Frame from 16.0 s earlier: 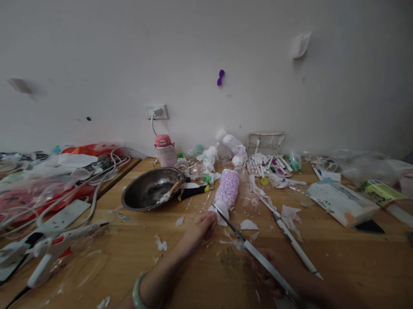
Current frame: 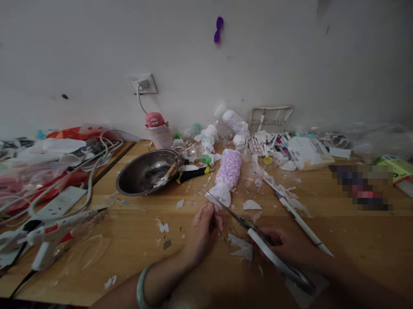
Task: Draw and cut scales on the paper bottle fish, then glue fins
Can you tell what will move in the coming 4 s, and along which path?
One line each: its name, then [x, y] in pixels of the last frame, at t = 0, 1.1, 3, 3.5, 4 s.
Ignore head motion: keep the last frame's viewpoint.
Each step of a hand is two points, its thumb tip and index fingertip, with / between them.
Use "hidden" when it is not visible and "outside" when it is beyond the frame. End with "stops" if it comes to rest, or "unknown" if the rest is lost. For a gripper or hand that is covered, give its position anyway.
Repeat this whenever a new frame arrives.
left hand: [214, 203]/[218, 216] [212, 200]/[203, 221] [211, 197]/[212, 219] stops

